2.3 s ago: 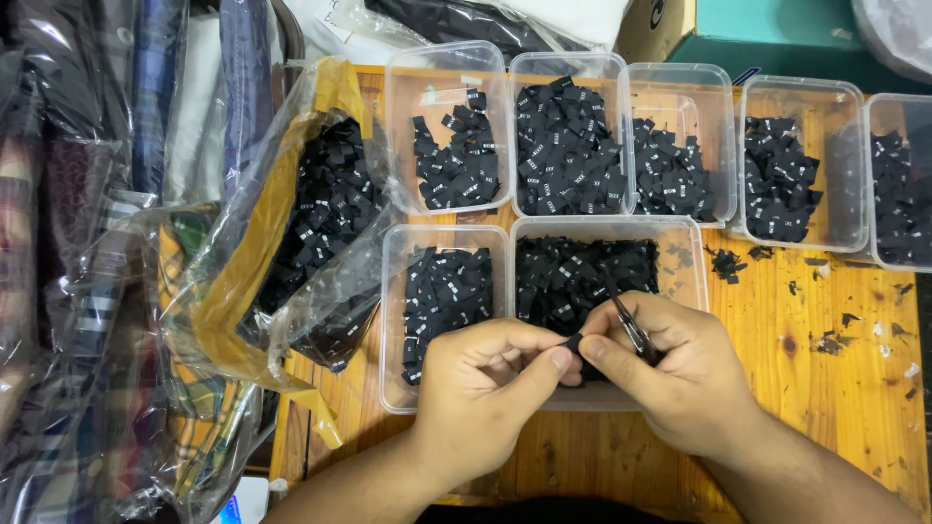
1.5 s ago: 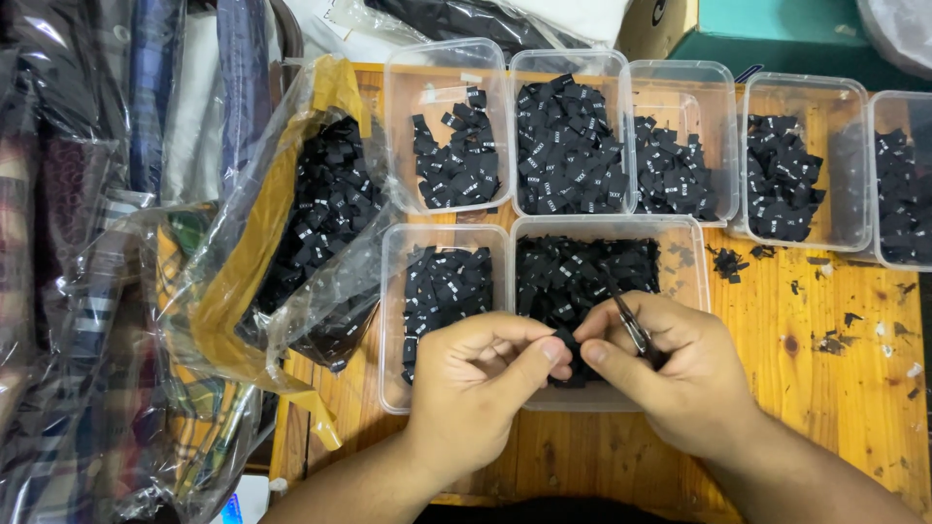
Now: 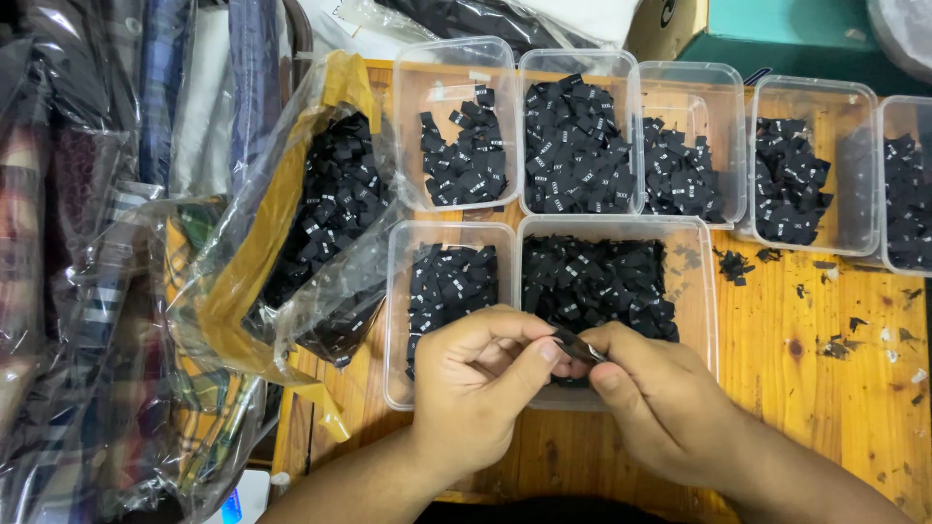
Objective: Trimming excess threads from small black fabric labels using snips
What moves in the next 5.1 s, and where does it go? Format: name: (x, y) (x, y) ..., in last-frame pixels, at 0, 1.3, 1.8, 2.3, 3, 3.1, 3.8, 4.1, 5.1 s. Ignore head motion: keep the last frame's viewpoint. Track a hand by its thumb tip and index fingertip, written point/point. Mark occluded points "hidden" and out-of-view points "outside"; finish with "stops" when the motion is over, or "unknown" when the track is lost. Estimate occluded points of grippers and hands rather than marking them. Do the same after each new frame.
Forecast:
black thread snips: (585, 349) (583, 351) (579, 350) (579, 349) (580, 349) (581, 350) (650, 336) (641, 338) (714, 211)
small black fabric label: (559, 339) (560, 345) (559, 344) (559, 343) (559, 344) (561, 344) (567, 338) (577, 341) (635, 225)
left hand: (553, 348)/(554, 340) (554, 346)/(561, 352) (556, 348)/(558, 348) (556, 350)/(558, 350) (557, 351)/(557, 357) (556, 350)/(556, 361) (565, 352)/(565, 338) (572, 352)/(577, 334) (520, 316)/(528, 302)
right hand: (598, 371)/(571, 364) (590, 374)/(573, 365) (590, 373)/(577, 366) (588, 372)/(574, 367) (585, 374)/(578, 369) (586, 371)/(578, 369) (619, 357)/(608, 339) (590, 359)/(592, 349) (650, 230)/(655, 244)

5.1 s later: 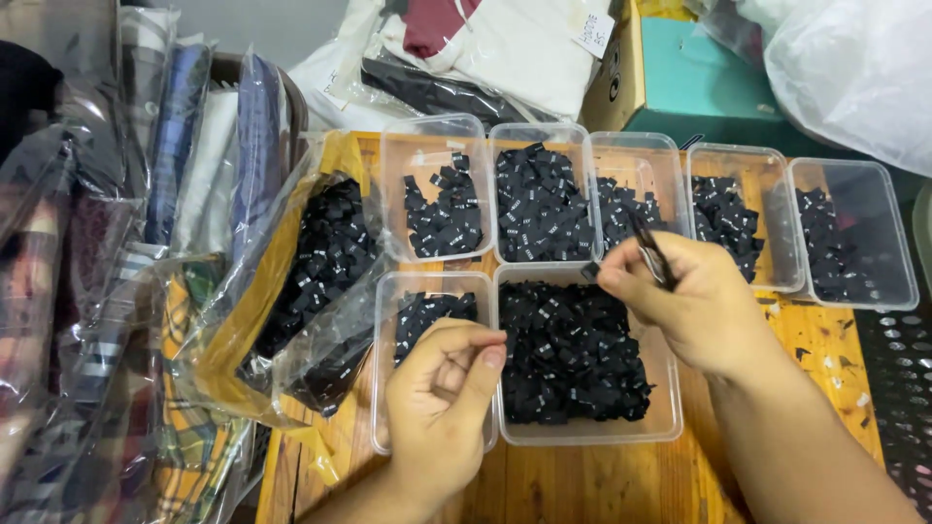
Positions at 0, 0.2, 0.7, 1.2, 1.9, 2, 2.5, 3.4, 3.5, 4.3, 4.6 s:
black thread snips: (654, 258) (608, 221) (593, 207) (637, 197) (604, 343) (594, 350) (582, 350) (595, 328) (615, 313) (663, 292) (639, 304)
small black fabric label: (591, 271) (576, 217) hidden hidden hidden hidden hidden hidden hidden hidden hidden
small black fabric label: hidden hidden hidden hidden hidden hidden hidden hidden (573, 332) (597, 314) (576, 323)
left hand: (495, 352)/(501, 339) (477, 350)/(482, 341) (469, 359)/(457, 368) (465, 362)/(451, 363) (480, 357)/(470, 359) (482, 358)/(468, 359) (480, 359)/(466, 360) (494, 364)/(488, 360) (526, 368)/(524, 346) (587, 341)/(588, 321) (557, 336)/(563, 314)
right hand: (604, 275)/(609, 286) (573, 236)/(588, 246) (564, 229)/(574, 233) (612, 204)/(601, 181) (601, 354)/(582, 345) (606, 354)/(616, 365) (581, 364)/(595, 360) (572, 356)/(577, 347) (574, 343)/(578, 345) (610, 314)/(610, 323) (583, 325)/(580, 332)

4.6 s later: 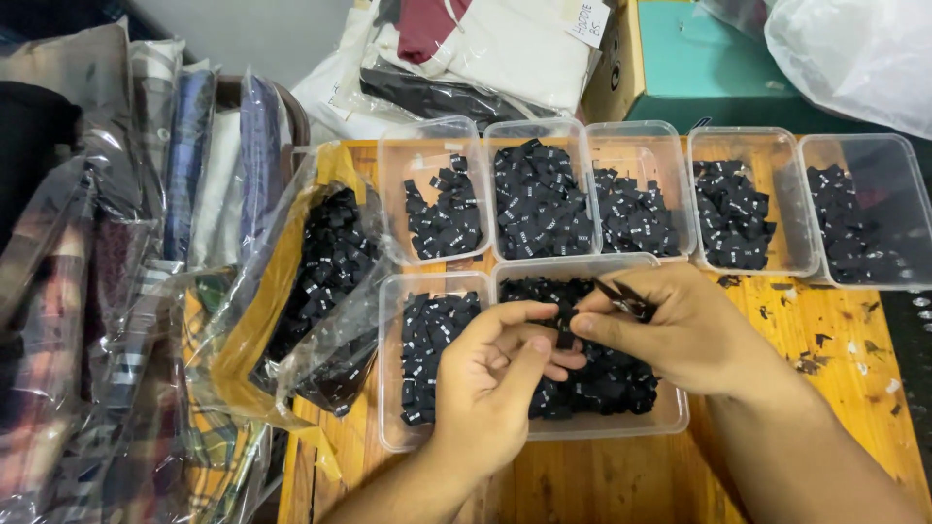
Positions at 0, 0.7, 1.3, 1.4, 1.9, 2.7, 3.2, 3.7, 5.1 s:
black thread snips: (629, 301) (681, 331) (692, 368) (693, 369) (654, 346) (635, 396) (632, 396) (632, 396) (644, 394)
small black fabric label: (566, 323) (607, 364) (623, 395) (622, 397) (599, 377) stops
left hand: (547, 337)/(554, 314) (598, 388)/(596, 365) (617, 411)/(618, 389) (620, 415)/(619, 392) (594, 382)/(594, 379) (589, 385)/(595, 389) (589, 379)/(595, 391) (590, 379)/(594, 391) (594, 386)/(599, 390)
right hand: (574, 325)/(572, 332) (632, 352)/(615, 348) (637, 387)/(631, 383) (635, 388)/(633, 387) (635, 359)/(612, 344) (633, 408)/(616, 380) (625, 415)/(609, 377) (625, 415)/(612, 377) (634, 404)/(623, 374)

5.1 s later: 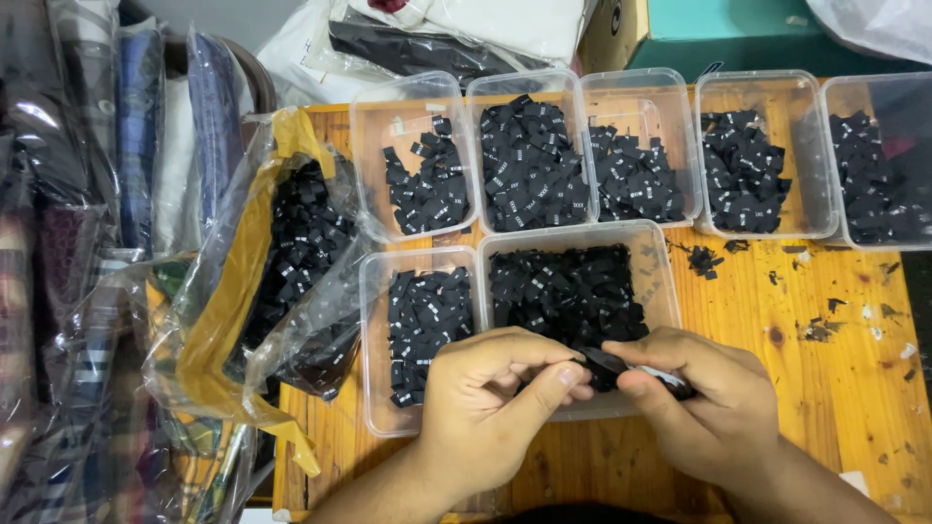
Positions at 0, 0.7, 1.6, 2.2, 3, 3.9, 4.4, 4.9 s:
black thread snips: (636, 371) (623, 375) (626, 377) (650, 349) (622, 358) (640, 356) stops
small black fabric label: (582, 362) (576, 366) (580, 367) (571, 346) (566, 356) (584, 373) stops
left hand: (578, 369)/(584, 373) (576, 367)/(582, 375) (576, 367)/(581, 388) (561, 353)/(570, 332) (553, 354)/(551, 343) (568, 371)/(581, 338) (544, 347)/(536, 324) (562, 366)/(564, 324)
right hand: (625, 383)/(614, 350) (613, 394)/(604, 354) (617, 391)/(611, 358) (598, 371)/(598, 353) (565, 378)/(571, 372) (590, 382)/(657, 394) (598, 379)/(612, 384) (598, 380)/(612, 382)

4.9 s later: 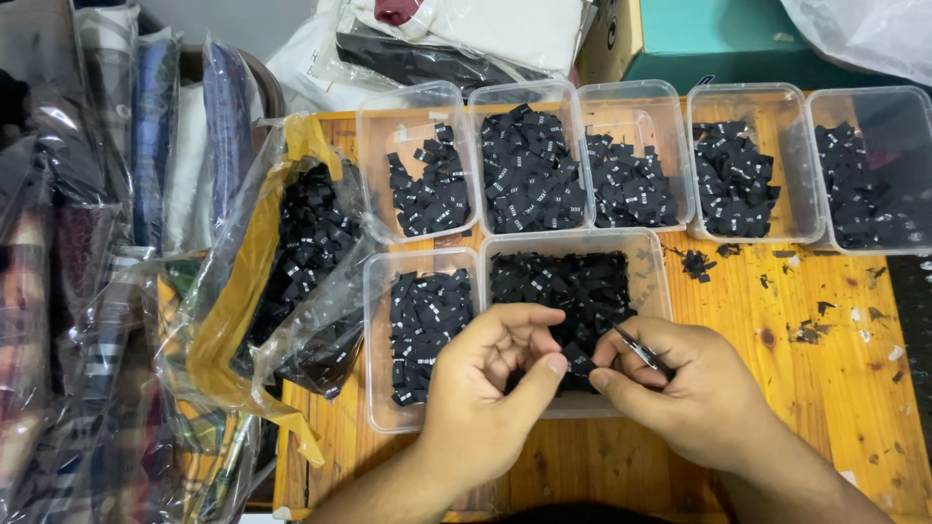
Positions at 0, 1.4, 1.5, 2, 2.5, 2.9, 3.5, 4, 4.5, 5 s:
black thread snips: (641, 351) (630, 360) (625, 366) (625, 373) (614, 372) (614, 371) (615, 365) (611, 367) (639, 349) (643, 341)
small black fabric label: (580, 364) (548, 352) (559, 351) (567, 363) (562, 365) (565, 365) (561, 357) (562, 360) (558, 348) (590, 355)
left hand: (559, 358)/(562, 318) (545, 356)/(538, 349) (553, 357)/(552, 347) (558, 366)/(567, 359) (561, 369)/(567, 366) (563, 370)/(570, 370) (557, 366)/(564, 356) (561, 367)/(564, 356) (547, 358)/(549, 333) (560, 386)/(590, 326)
right hand: (595, 376)/(608, 378) (622, 377)/(607, 344) (614, 389)/(601, 351) (615, 401)/(605, 356) (607, 396)/(595, 361) (606, 394)/(593, 363) (608, 390)/(599, 354) (603, 390)/(590, 356) (628, 360)/(610, 334) (607, 366)/(604, 352)

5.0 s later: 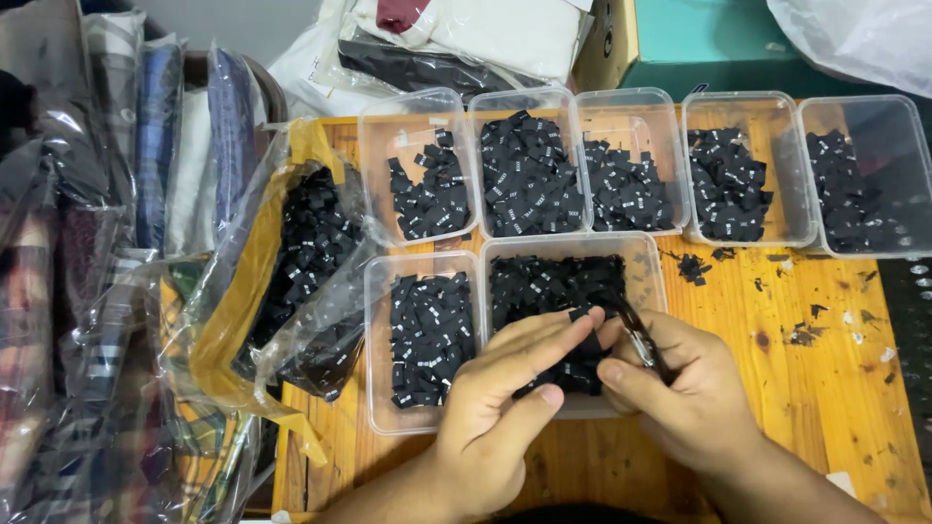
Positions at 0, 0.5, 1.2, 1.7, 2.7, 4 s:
black thread snips: (641, 341) (638, 359) (610, 347) (580, 351) (568, 356) (566, 354)
small black fabric label: (590, 354) (577, 358) (545, 343) (538, 335) (534, 337) (531, 334)
left hand: (562, 383)/(590, 324) (574, 373)/(575, 307) (539, 349)/(523, 347) (540, 347)/(520, 332) stops
right hand: (606, 365)/(603, 352) (599, 375)/(608, 379) (629, 354)/(590, 364) (599, 373)/(580, 383) (578, 376)/(569, 379) (576, 379)/(570, 382)

